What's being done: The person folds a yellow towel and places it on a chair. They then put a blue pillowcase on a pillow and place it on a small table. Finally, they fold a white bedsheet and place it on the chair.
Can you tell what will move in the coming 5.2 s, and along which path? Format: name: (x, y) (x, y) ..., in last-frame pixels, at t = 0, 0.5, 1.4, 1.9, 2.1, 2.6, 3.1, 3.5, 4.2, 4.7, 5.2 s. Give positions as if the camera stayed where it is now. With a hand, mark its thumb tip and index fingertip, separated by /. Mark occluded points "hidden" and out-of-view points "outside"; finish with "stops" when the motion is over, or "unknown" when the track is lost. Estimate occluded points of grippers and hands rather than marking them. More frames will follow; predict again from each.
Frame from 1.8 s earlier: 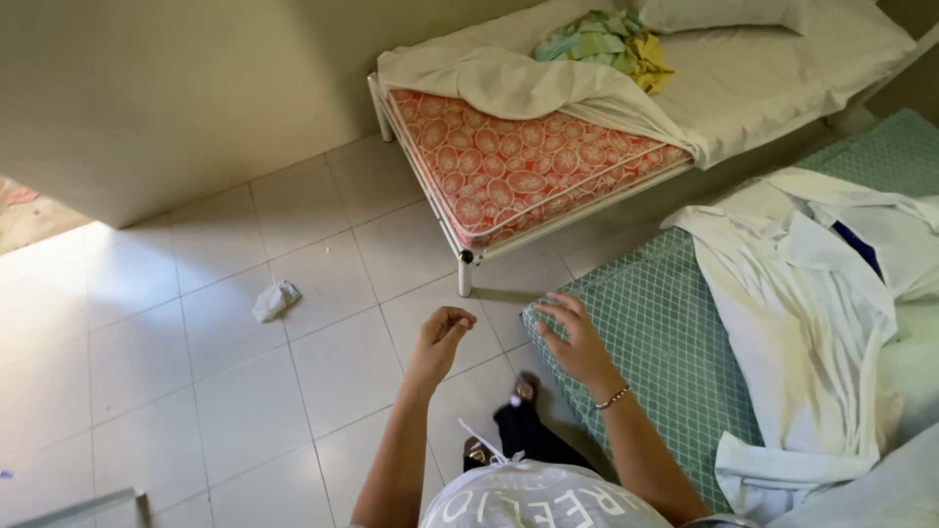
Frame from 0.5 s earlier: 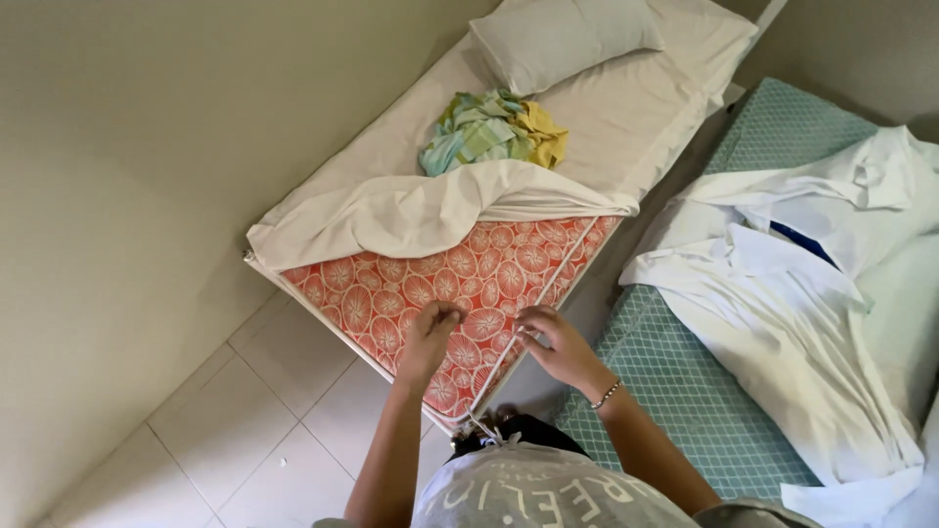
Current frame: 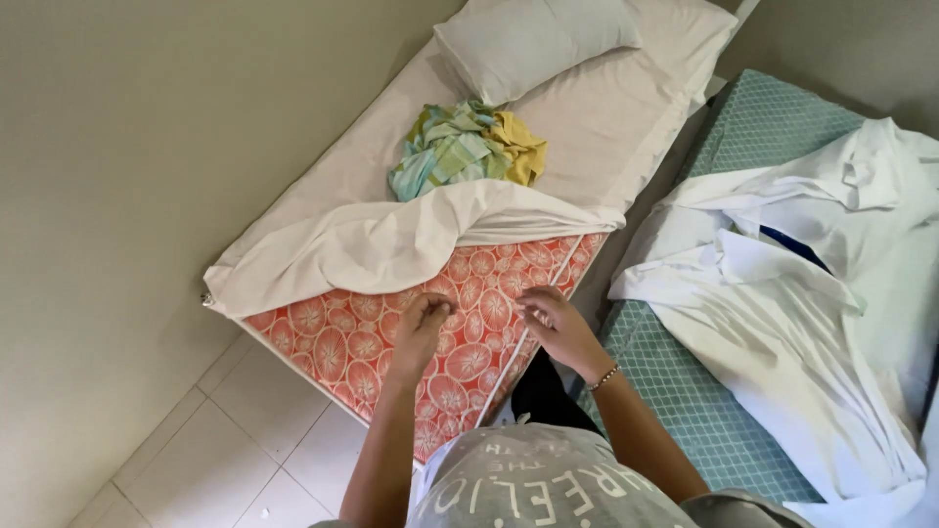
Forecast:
bundle of yellow towel and green striped cloth: (467, 148) (467, 148) (469, 139) (464, 154) (460, 139) (441, 92) (398, 262) (381, 497) outside outside outside
left hand: (445, 306)/(451, 303) (488, 152)/(491, 149) (488, 147)/(456, 126) (450, 161)/(444, 150) (425, 139)/(412, 133) (487, 95)/(422, 45) (389, 253)/(362, 264) (440, 526)/outside outside outside outside
right hand: (523, 316)/(518, 306) (569, 143)/(564, 141) (518, 130)/(514, 122) (523, 144)/(520, 130) (507, 107)/(503, 100) (469, 86)/(452, 72) (466, 284)/(414, 214) (415, 438)/(374, 416) outside outside outside

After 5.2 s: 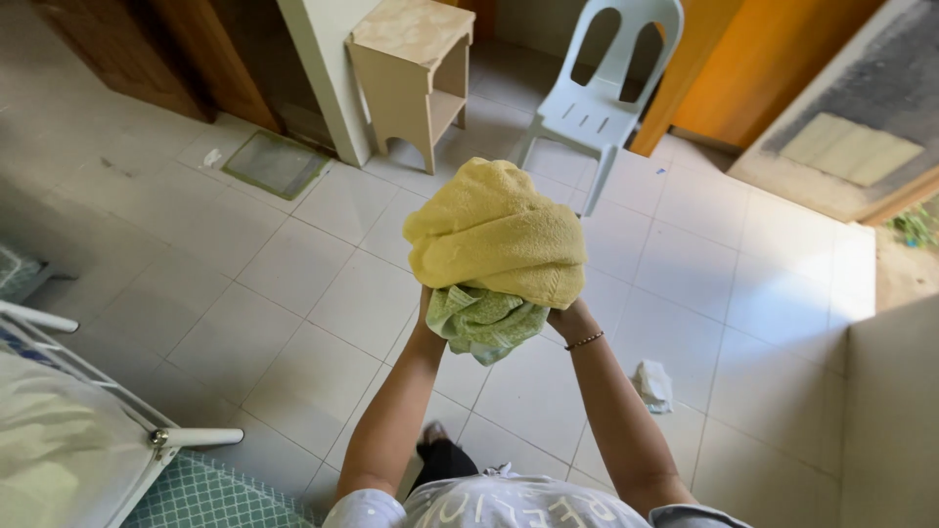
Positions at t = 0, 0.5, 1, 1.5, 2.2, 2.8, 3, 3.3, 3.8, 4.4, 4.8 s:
bundle of yellow towel and green striped cloth: (494, 254) (426, 170) (418, 88) (433, 7) outside (432, 61) (427, 63) (424, 65) (424, 65) hidden hidden
left hand: (434, 249)/(464, 242) (380, 161)/(399, 157) (370, 78)/(386, 79) outside/(411, 0) outside (441, 65)/(425, 51) (433, 73)/(421, 58) (409, 34)/(396, 29) (332, 64)/(329, 66) (435, 256)/(426, 263) (455, 351)/(445, 357)
right hand: (549, 272)/(534, 255) (480, 143)/(463, 149) (469, 83)/(458, 93) outside/(466, 6) outside (447, 57)/(441, 42) (442, 55)/(437, 47) (429, 21)/(423, 21) (349, 30)/(346, 38) (349, 219)/(358, 229) (353, 332)/(365, 339)

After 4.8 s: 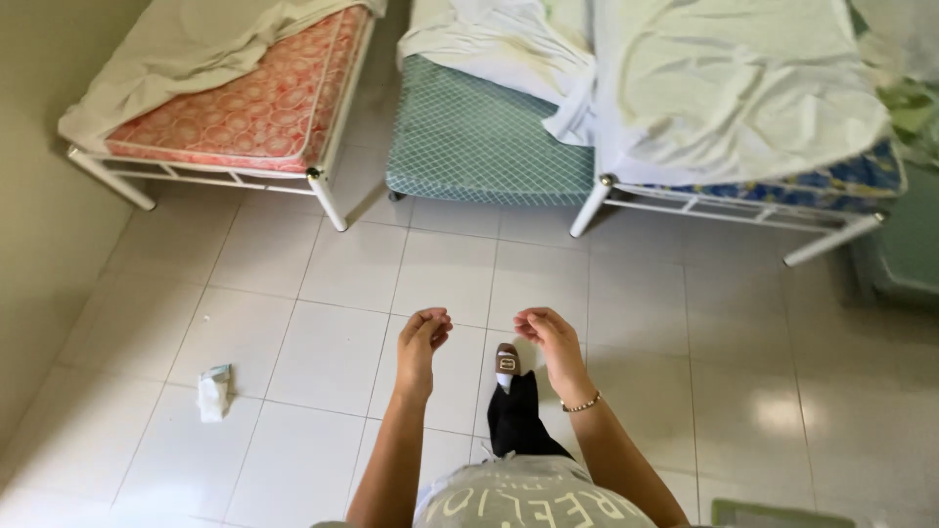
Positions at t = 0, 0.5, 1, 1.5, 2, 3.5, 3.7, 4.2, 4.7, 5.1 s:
left hand: (434, 318)/(443, 314) (435, 218)/(442, 214) (353, 144)/(359, 143) (317, 55)/(324, 56) (305, 24)/(310, 23) outside outside outside outside outside
right hand: (534, 316)/(522, 316) (523, 206)/(515, 209) (438, 127)/(432, 130) (407, 56)/(401, 60) (380, 7)/(375, 12) outside outside outside outside outside

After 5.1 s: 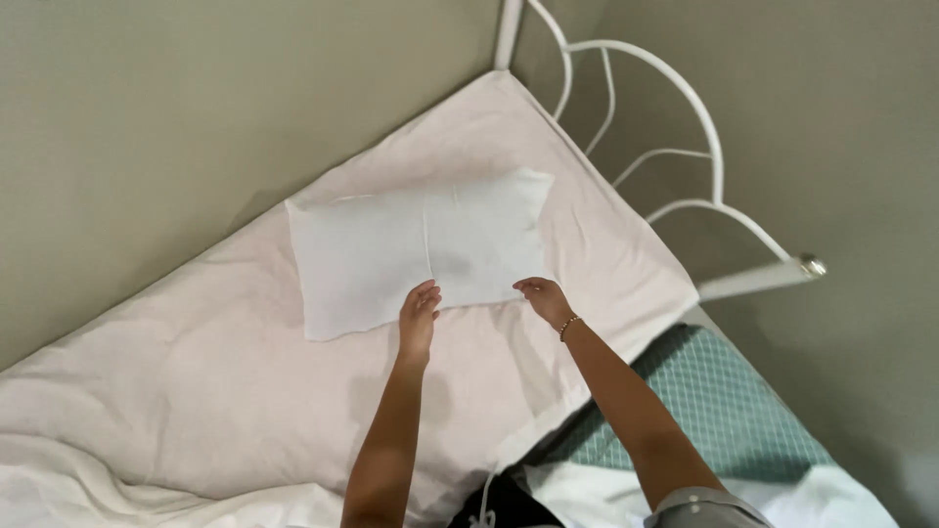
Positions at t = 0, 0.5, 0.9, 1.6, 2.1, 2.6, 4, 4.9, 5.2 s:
white pillowcase: (418, 252) (442, 265) (443, 273) (333, 431) outside outside outside outside outside
left hand: (433, 296)/(433, 283) (411, 303)/(407, 291) (401, 332)/(393, 344) outside outside outside outside outside outside
right hand: (523, 289)/(515, 289) (508, 260)/(516, 266) (470, 277)/(471, 287) outside outside outside unknown

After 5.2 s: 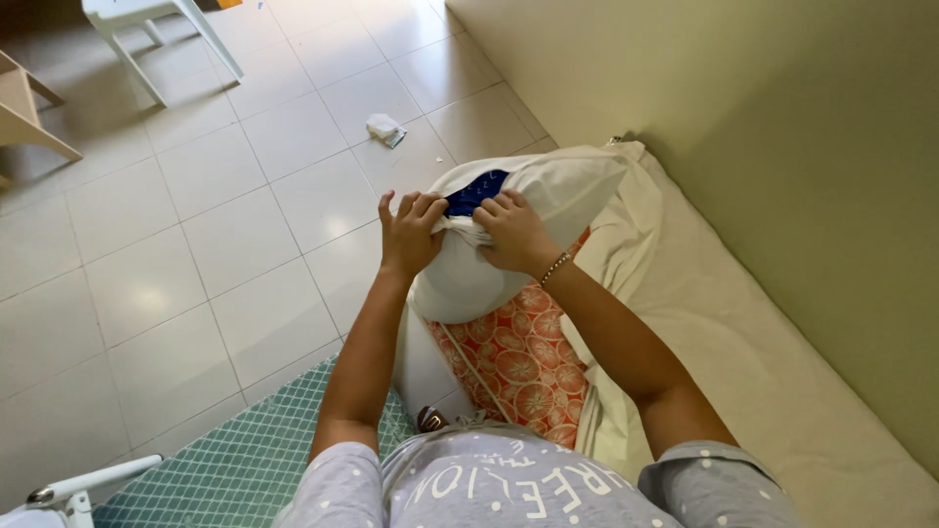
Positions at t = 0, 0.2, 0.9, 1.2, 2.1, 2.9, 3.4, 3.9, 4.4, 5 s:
white pillowcase: (514, 235) (513, 243) (508, 240) (509, 233) (510, 247) (506, 270) (502, 293) (501, 290) (493, 295) (485, 295)
blue patterned pillow: (477, 192) (480, 207) (455, 208) (450, 209) (443, 247) (495, 221) (520, 234) (513, 225) (473, 244) (458, 262)
left hand: (441, 224)/(445, 205) (444, 230)/(434, 201) (446, 271)/(446, 239) (450, 269)/(448, 258) (482, 273)/(496, 257) (458, 216)/(464, 208) (468, 238)/(473, 232) (503, 236)/(490, 218) (536, 254)/(517, 201) (500, 259)/(500, 230)
right hand: (479, 247)/(480, 220) (488, 245)/(484, 239) (456, 266)/(457, 244) (458, 259)/(457, 237) (469, 309)/(461, 283) (510, 258)/(533, 263) (580, 231)/(586, 225) (530, 227)/(561, 215) (550, 225)/(554, 208) (534, 245)/(532, 200)

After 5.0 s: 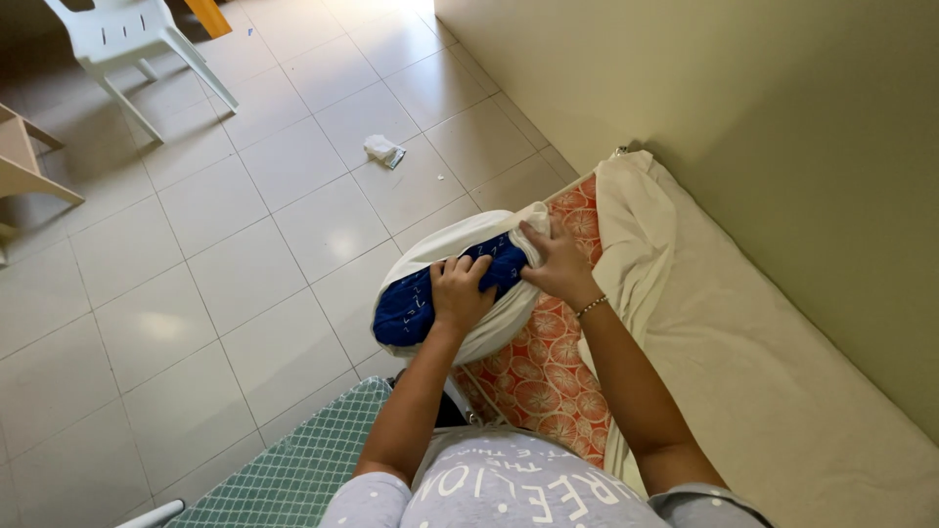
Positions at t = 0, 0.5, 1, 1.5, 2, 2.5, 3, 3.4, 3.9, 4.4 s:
white pillowcase: (477, 323) (473, 317) (461, 338) (463, 340) (472, 345) (480, 346) (498, 355) (502, 360) (503, 344) (486, 345)
blue patterned pillow: (448, 290) (444, 272) (458, 266) (473, 265) (513, 279) (534, 274) (566, 281) (556, 269) (493, 268) (441, 281)
left hand: (490, 285)/(488, 256) (453, 270)/(454, 243) (481, 266)/(474, 234) (397, 270)/(392, 266) (419, 270)/(416, 275) (446, 255)/(437, 276) (455, 249)/(449, 269) (537, 311)/(506, 236) (502, 274)/(501, 233) (506, 272)/(487, 244)
right hand: (524, 269)/(520, 223) (547, 252)/(544, 251) (509, 248)/(521, 222) (465, 253)/(469, 234) (434, 298)/(450, 292) (472, 276)/(500, 303) (516, 262)/(550, 297) (534, 226)/(539, 243) (573, 243)/(587, 219) (538, 255)/(534, 260)

